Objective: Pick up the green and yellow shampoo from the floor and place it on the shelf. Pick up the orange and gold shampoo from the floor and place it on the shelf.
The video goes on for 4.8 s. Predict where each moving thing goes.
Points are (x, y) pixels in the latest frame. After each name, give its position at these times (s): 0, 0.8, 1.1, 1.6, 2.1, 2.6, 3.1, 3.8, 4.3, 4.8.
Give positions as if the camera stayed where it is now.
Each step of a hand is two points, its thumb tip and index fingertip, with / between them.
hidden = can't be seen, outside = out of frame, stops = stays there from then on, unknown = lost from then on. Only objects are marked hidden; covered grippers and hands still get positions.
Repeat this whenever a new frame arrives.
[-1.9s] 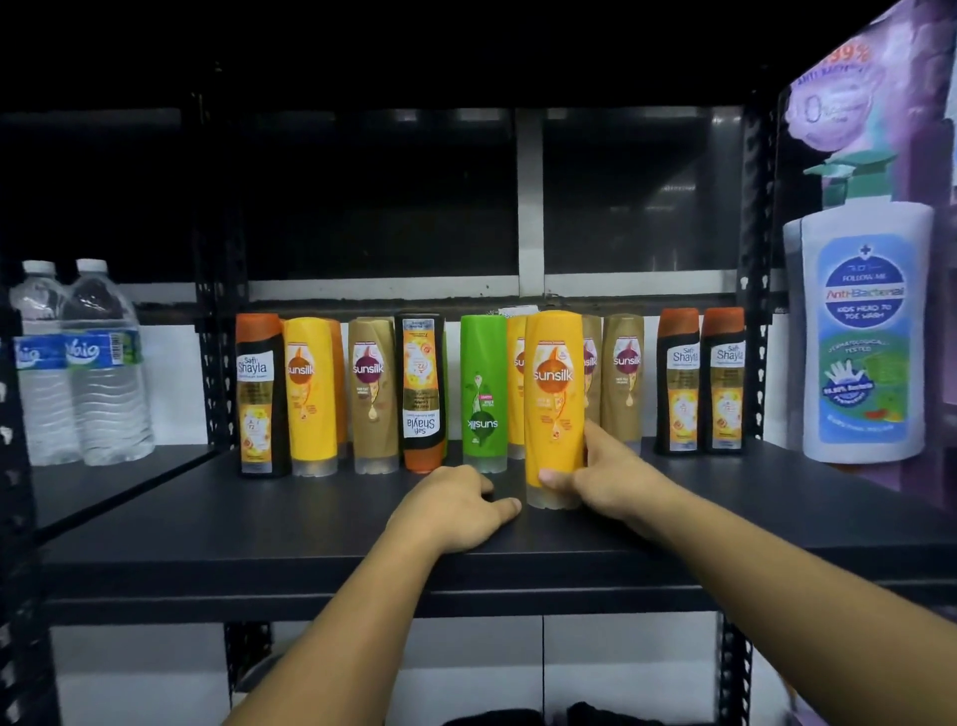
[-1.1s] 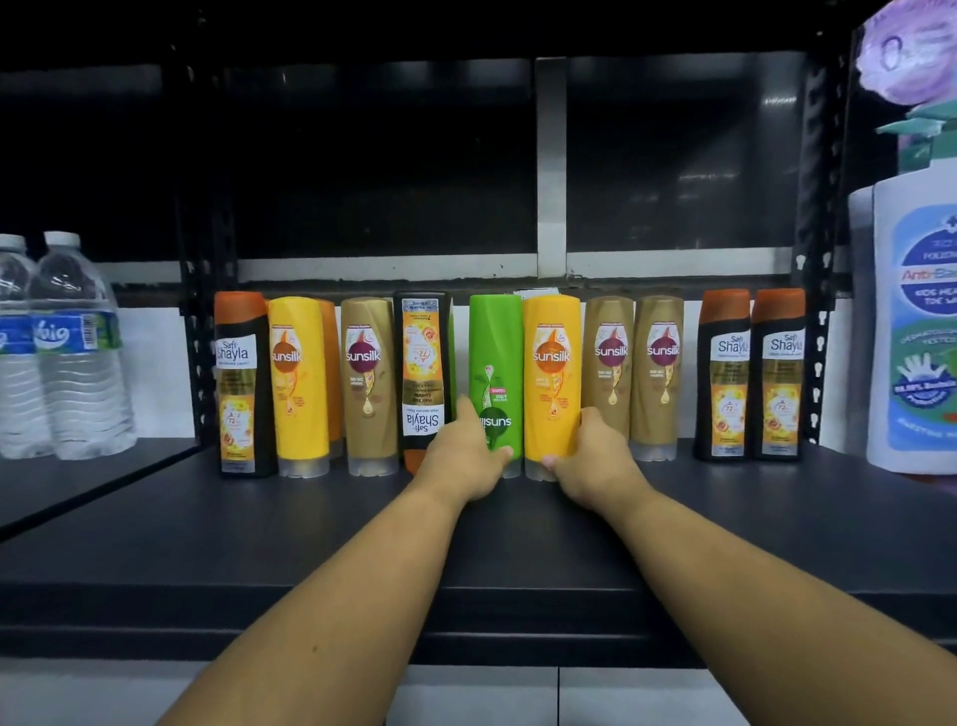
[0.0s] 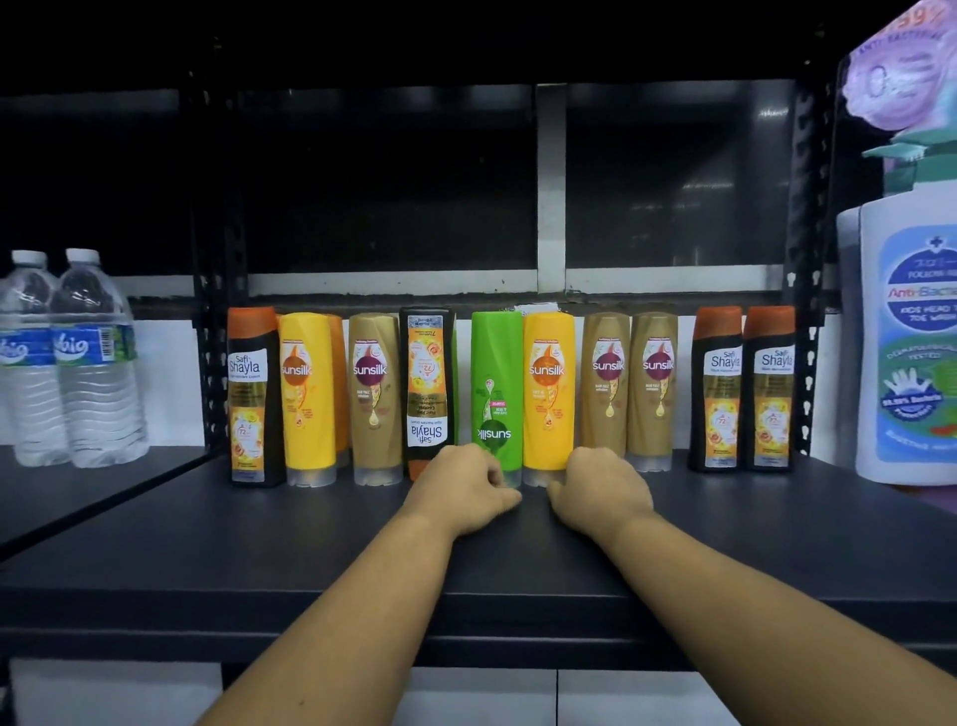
left hand: (515, 491)/(495, 500) (644, 637)/(624, 579) outside outside outside outside outside outside outside (698, 566)/(614, 481)
right hand: (554, 476)/(573, 481) (683, 647)/(662, 566) outside outside outside outside outside outside outside (806, 558)/(801, 505)

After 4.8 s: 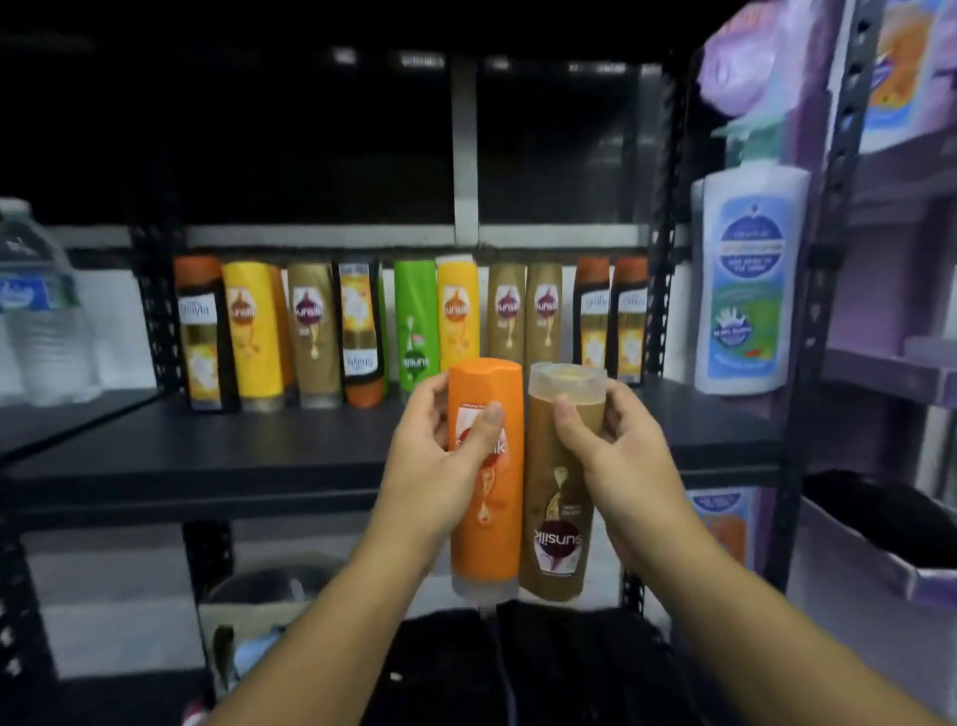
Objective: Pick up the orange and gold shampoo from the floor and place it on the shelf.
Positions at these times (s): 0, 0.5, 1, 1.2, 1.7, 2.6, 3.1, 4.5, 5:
orange Sunsilk bottle: (486, 479) (504, 350) (507, 362) (514, 354) (509, 342) stops
gold Sunsilk bottle: (561, 481) (569, 355) (568, 357) (575, 350) (568, 349) (570, 351) (584, 384) (567, 358) (562, 341)
left hand: (499, 401)/(467, 367) (523, 256)/(488, 239) (539, 374)/(506, 329) (534, 388)/(514, 349) (528, 378)/(498, 353) (528, 405)/(515, 398) (535, 420)/(514, 410) (526, 419)/(514, 422) (524, 417)/(512, 416)
right hand: (559, 396)/(567, 373) (568, 256)/(566, 256) (544, 367)/(568, 327) (551, 363)/(573, 326) (547, 366)/(570, 334) (547, 368)/(575, 335) (577, 379)/(598, 350) (549, 388)/(566, 349) (553, 385)/(575, 371)

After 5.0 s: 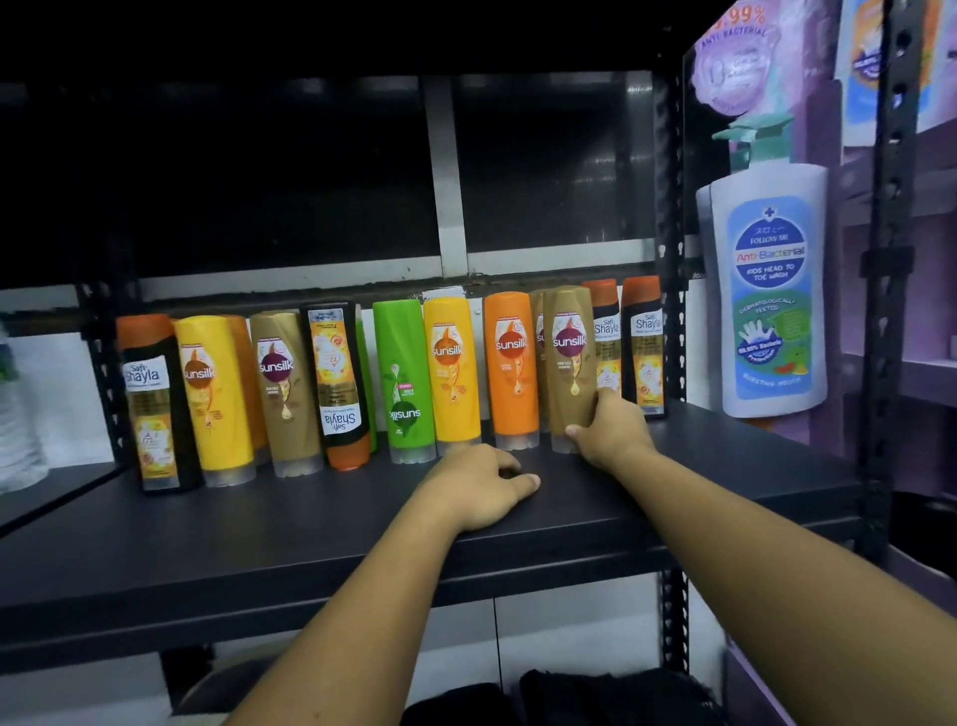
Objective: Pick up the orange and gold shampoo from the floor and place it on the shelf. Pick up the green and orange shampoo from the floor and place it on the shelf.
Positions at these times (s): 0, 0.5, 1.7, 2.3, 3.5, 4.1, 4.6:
left hand: (538, 473)/(522, 468) (537, 474)/(522, 468) (584, 522)/(577, 515) outside outside outside outside
right hand: (567, 427)/(591, 408) (564, 427)/(582, 432) (622, 528)/(603, 490) outside outside outside outside

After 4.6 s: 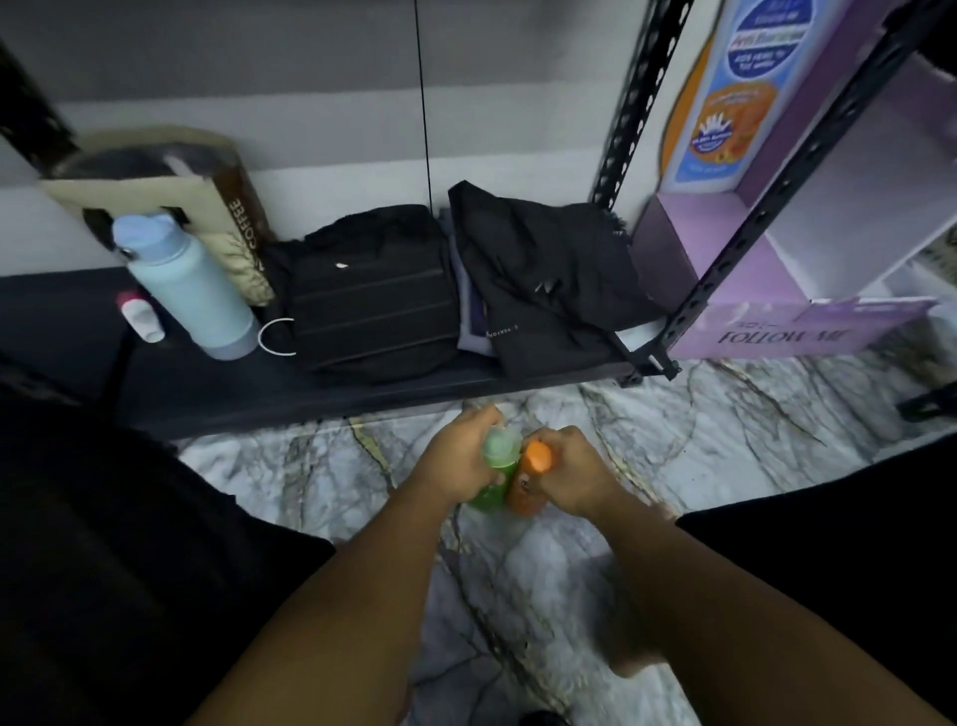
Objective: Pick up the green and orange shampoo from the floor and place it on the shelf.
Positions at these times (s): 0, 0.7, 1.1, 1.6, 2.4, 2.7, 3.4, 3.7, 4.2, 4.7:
green Sunsilk bottle: (496, 469) (487, 488) (479, 384) hidden hidden outside outside outside outside outside
orange Sunsilk bottle: (531, 476) (531, 495) (553, 400) hidden outside outside outside outside outside outside
left hand: (503, 483)/(499, 435) (501, 482)/(491, 443) (507, 344)/(486, 299) unknown
right hand: (526, 491)/(518, 460) (536, 486)/(534, 452) (561, 329)/(579, 310) unknown

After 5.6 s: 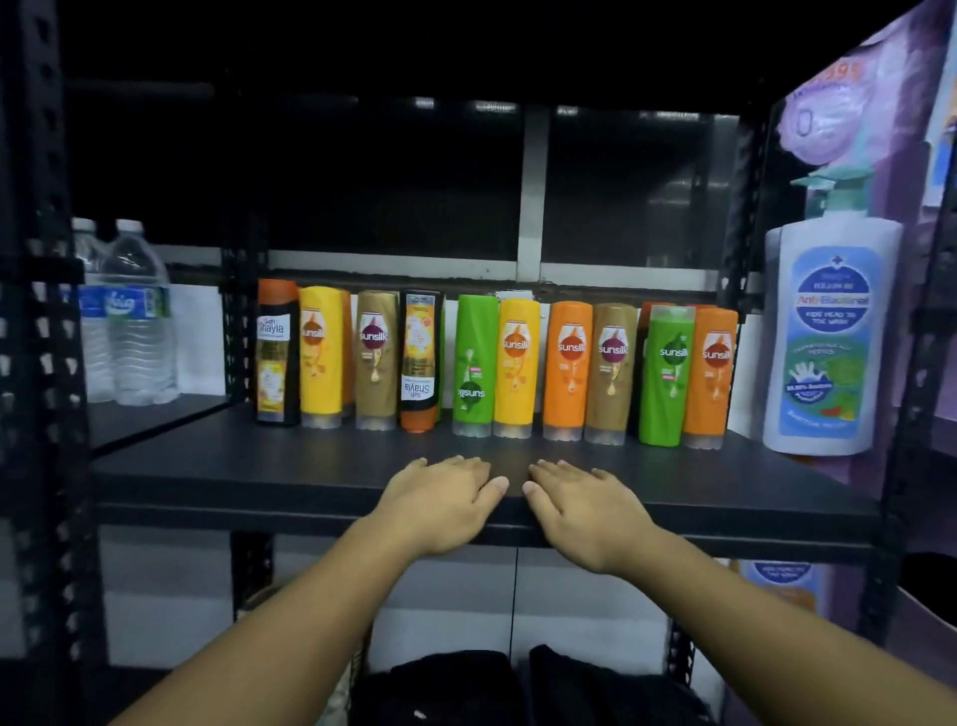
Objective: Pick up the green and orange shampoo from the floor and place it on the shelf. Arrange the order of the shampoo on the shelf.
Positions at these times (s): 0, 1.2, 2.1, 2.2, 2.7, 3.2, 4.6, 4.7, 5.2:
left hand: (502, 478)/(487, 479) (501, 496)/(484, 488) (495, 470)/(475, 480) (480, 461)/(464, 471) (553, 410)/(514, 427) (532, 218)/(505, 248) outside outside outside
right hand: (529, 483)/(529, 468) (568, 488)/(562, 486) (632, 478)/(624, 489) (602, 467)/(605, 479) (675, 376)/(647, 408) (626, 196)/(592, 235) outside outside outside

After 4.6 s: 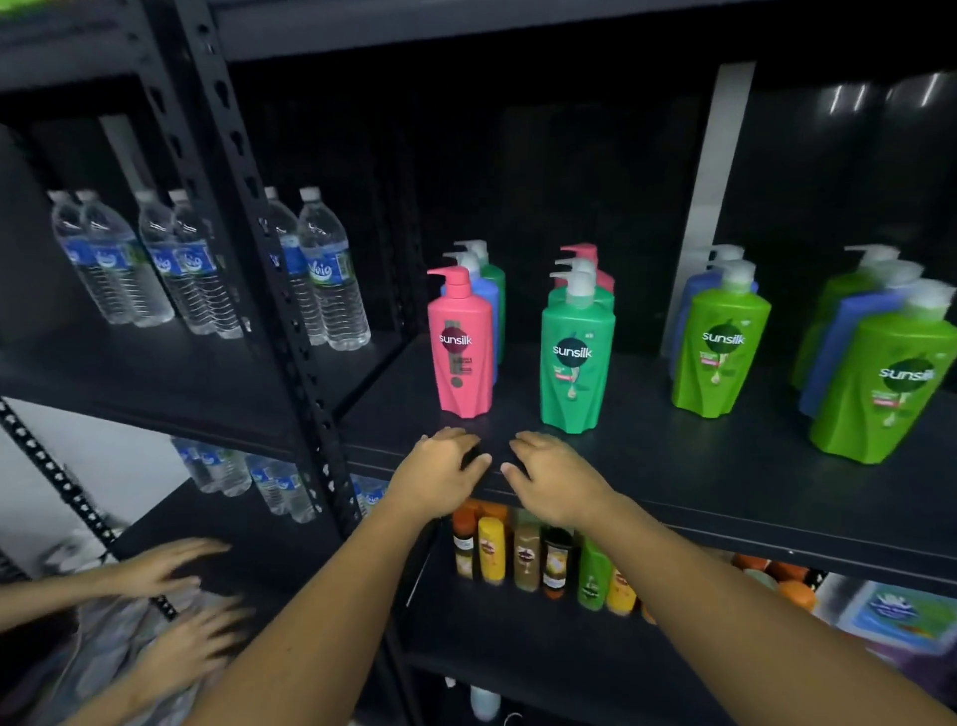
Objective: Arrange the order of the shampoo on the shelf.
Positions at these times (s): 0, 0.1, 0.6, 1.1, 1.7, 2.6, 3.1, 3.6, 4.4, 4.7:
pink Sunsilk pump bottle: (461, 349) (461, 349) (460, 344) (409, 317) (389, 292) stops
blue Sunsilk pump bottle: (487, 317) (487, 317) (487, 317) (487, 317) (474, 323) (449, 338) (412, 340) (404, 338) stops
left hand: (486, 457)/(475, 442) (470, 444)/(462, 435) (484, 396)/(448, 354) (437, 367)/(406, 344) (497, 349)/(452, 335) (467, 379)/(429, 350) (423, 391)/(392, 361) (457, 414)/(449, 378) (458, 425)/(455, 402) (458, 421)/(457, 399)
right hand: (504, 464)/(514, 441) (496, 452)/(508, 428) (487, 441)/(497, 411) (489, 439)/(497, 410) (488, 439)/(496, 409) (487, 441)/(497, 410) (487, 440)/(497, 412) (488, 440)/(499, 413) (554, 405)/(611, 374) (538, 404)/(576, 370)

